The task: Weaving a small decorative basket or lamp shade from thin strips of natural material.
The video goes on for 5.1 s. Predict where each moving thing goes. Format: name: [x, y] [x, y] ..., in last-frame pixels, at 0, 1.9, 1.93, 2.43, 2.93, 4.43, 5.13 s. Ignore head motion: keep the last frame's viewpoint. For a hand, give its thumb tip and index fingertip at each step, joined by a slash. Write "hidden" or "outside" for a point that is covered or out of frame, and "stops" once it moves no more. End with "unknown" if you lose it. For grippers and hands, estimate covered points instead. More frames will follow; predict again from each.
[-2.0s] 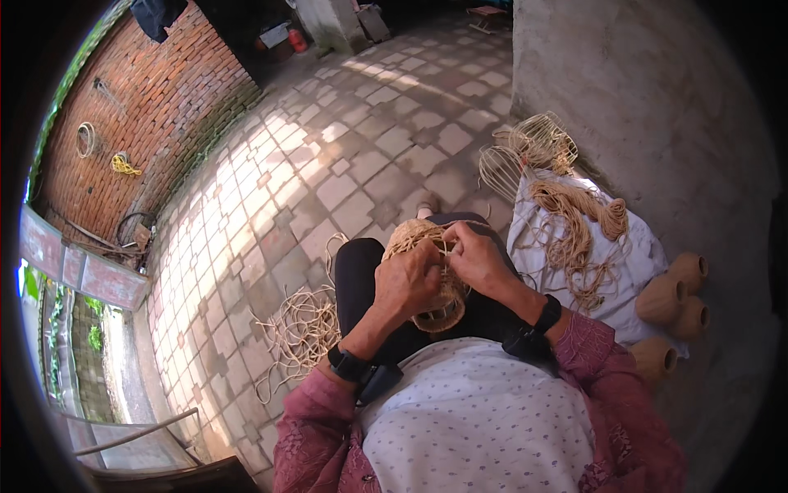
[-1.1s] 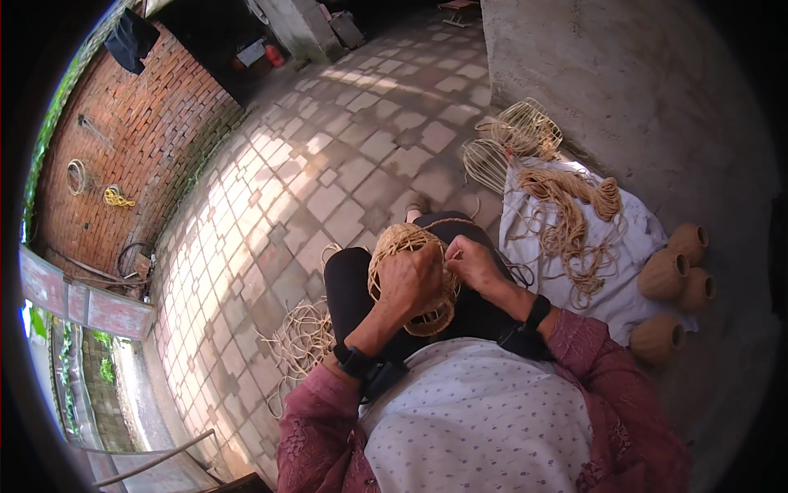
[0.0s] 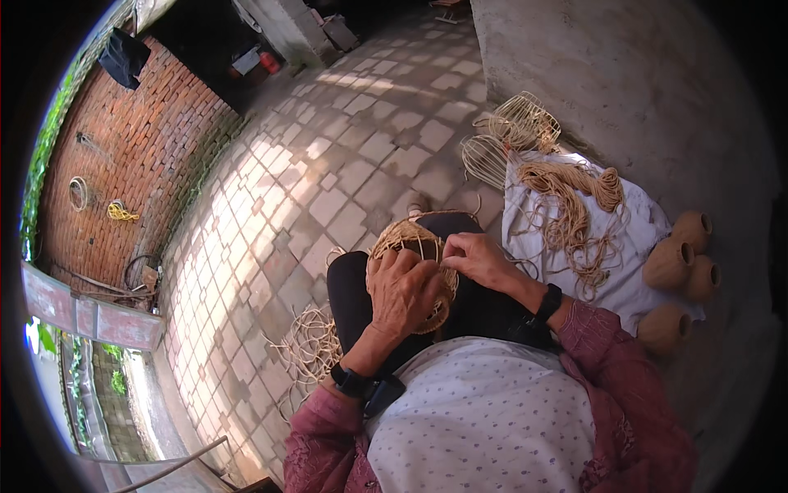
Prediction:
partly woven vase-shaped basket: [414, 272] [413, 273] [414, 273] [390, 292] [399, 280] [410, 274] [409, 274]
twisted tan cord strand: [441, 261] [443, 211] [443, 211] [418, 219] [423, 213] [417, 238] [420, 245]
left hand: [437, 279]/[433, 267] [375, 289]/[367, 292] [375, 291]/[368, 294] [385, 264]/[386, 260] [406, 273]/[405, 272] [412, 264]/[411, 262] [415, 270]/[413, 266]
right hand: [449, 259]/[450, 259] outside outside [391, 273]/[393, 273] [401, 235]/[402, 237] [415, 243]/[415, 236] [430, 252]/[433, 245]

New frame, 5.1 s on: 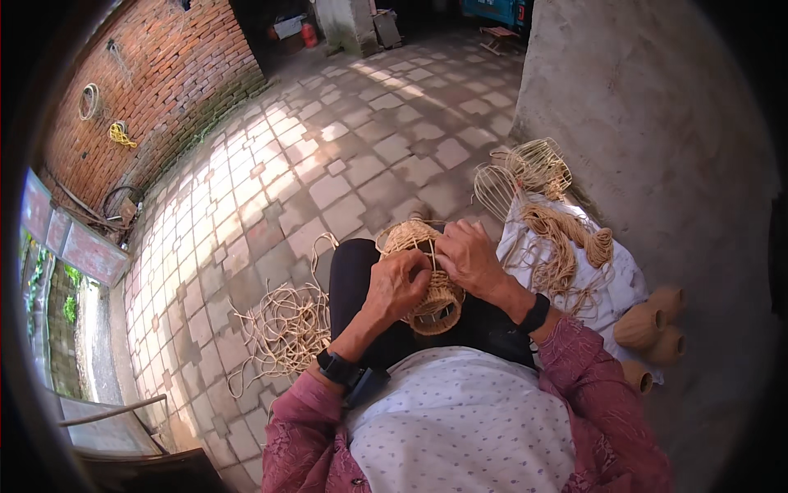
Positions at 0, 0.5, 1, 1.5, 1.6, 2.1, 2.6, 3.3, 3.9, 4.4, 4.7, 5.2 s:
twisted tan cord strand: [433, 250] [439, 262] [467, 246] [467, 246] [467, 246] [469, 254] [455, 258] [451, 258] [489, 286] [438, 220] [431, 223] [455, 239]
left hand: [426, 272]/[424, 268] [378, 196]/[378, 195] [357, 197]/[361, 195] [356, 204]/[359, 201] [360, 206]/[360, 203] [422, 275]/[419, 270] [422, 275]/[421, 272] [416, 272]/[416, 266] [426, 257]/[430, 249] [422, 255]/[427, 248] [422, 253]/[424, 248] [403, 261]/[406, 257]
right hand: [441, 259]/[447, 253] [454, 277]/[444, 265] [321, 382]/[307, 378] [325, 385]/[313, 376] [343, 406]/[331, 399] [485, 259]/[491, 263] [460, 260]/[467, 256] [473, 262]/[480, 259] [539, 247]/[539, 250] [442, 254]/[444, 248] [439, 250]/[438, 246] [461, 233]/[466, 225]

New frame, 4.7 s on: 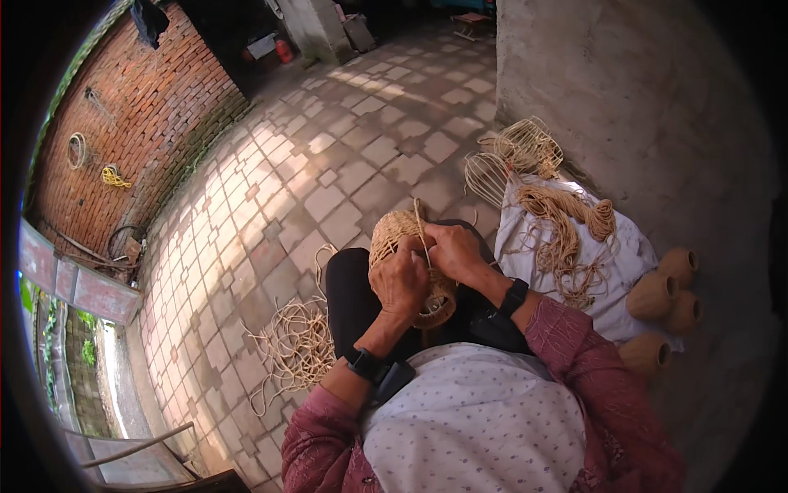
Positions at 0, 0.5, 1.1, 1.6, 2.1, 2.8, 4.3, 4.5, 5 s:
partly woven vase-shaped basket: [411, 265] [415, 264] [416, 270] [413, 276] [416, 276] [417, 275] [404, 279] stops
twisted tan cord strand: [420, 222] [445, 235] [458, 297] [476, 257] [473, 265] [496, 282] [447, 254] [420, 252] [278, 213]
left hand: [413, 253]/[415, 248] [396, 263]/[398, 259] [393, 277]/[393, 276] [383, 289]/[381, 286] [381, 296]/[380, 288] [382, 292]/[378, 288] [425, 277]/[430, 268] [302, 190]/[305, 187] [295, 225]/[293, 219]
right hand: [432, 247]/[431, 243] [450, 228]/[455, 219] [442, 268]/[452, 274] [512, 249]/[516, 256] [513, 249]/[515, 242] [542, 283]/[550, 286] [543, 334]/[542, 339] [542, 313]/[543, 314] [526, 289]/[529, 289]

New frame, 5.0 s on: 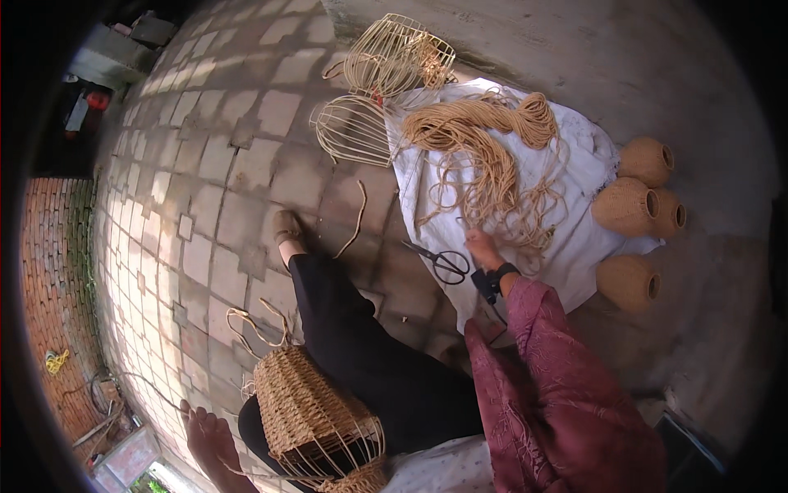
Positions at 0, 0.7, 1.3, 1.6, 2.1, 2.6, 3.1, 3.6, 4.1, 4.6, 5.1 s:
bundle of tan cord: [480, 142] [480, 142] [490, 213] [464, 262] [441, 222] [468, 192] [257, 303] [113, 272] [177, 274] [381, 257] [381, 257]
twisted tan cord strand: [166, 397] [228, 292] stops
twisted tan cord strand: hidden hidden hidden hidden hidden hidden hidden [455, 284] [450, 298] [477, 310] [423, 445]
left hand: [187, 414]/[181, 400] [236, 465]/[222, 435] outside/[309, 492] outside/[160, 486] unknown
right hand: [463, 242]/[467, 238] [454, 290]/[457, 287] [513, 393]/[505, 386] [552, 296]/[545, 296] [407, 284]/[405, 264] [560, 290]/[549, 235] [547, 285]/[541, 281] [545, 291]/[547, 291] [465, 284]/[463, 280] [478, 304]/[473, 299] [507, 361]/[494, 353]

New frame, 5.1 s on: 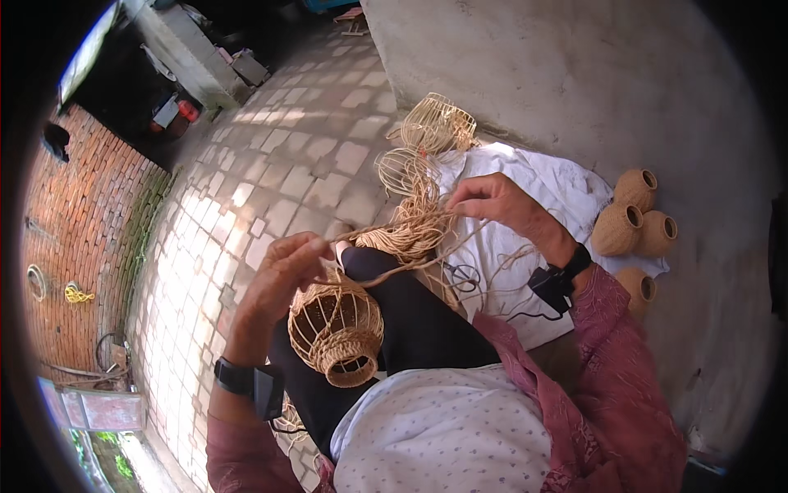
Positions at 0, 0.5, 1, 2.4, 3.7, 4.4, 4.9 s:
twisted tan cord strand: [406, 266] [411, 283] [367, 268] [398, 331] [342, 310] [342, 296] [315, 319]
left hand: [320, 243]/[331, 257] [282, 311]/[292, 321] [317, 309]/[321, 301] [349, 323]/[359, 309] [333, 308]/[333, 280] [335, 310]/[344, 286] [302, 325]/[286, 295]
right hand: [458, 211]/[453, 213] [517, 207]/[515, 197] [384, 284]/[387, 298] [415, 331]/[421, 328] [356, 312]/[350, 308] [356, 305]/[360, 301] [331, 324]/[328, 321]

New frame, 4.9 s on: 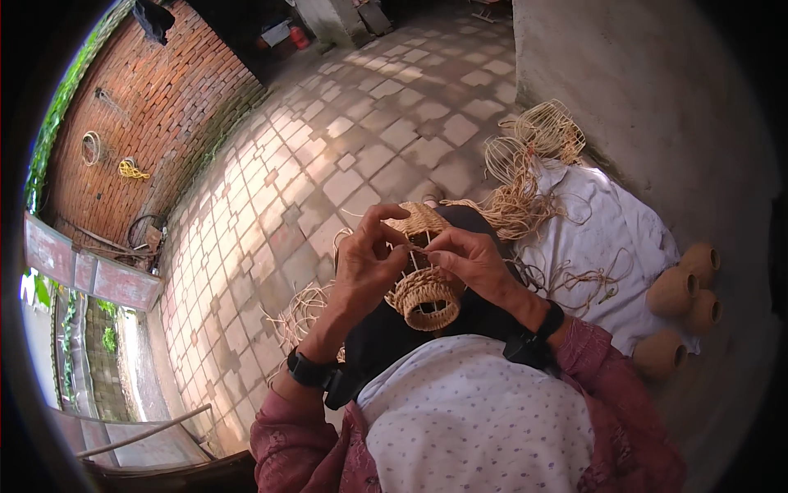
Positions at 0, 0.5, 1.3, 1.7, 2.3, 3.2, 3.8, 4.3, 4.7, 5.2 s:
twisted tan cord strand: [416, 249] [422, 261] [420, 238] [414, 252] [422, 256] [415, 270] [432, 259] [427, 264] [416, 257] [420, 263]
left hand: [403, 249]/[401, 214] [410, 264]/[420, 227] [375, 262]/[375, 241] [399, 263]/[400, 238] [410, 257]/[418, 222] [409, 281]/[410, 256] [425, 272]/[422, 271] [427, 270]/[417, 266] [411, 272]/[408, 261] [413, 270]/[420, 260]
right hand: [432, 258]/[428, 255] [435, 259]/[436, 256] [458, 242]/[460, 237] [428, 251]/[426, 249] [432, 253]/[429, 246] [428, 272]/[418, 261] [444, 268]/[440, 261] [433, 273]/[430, 267] stops

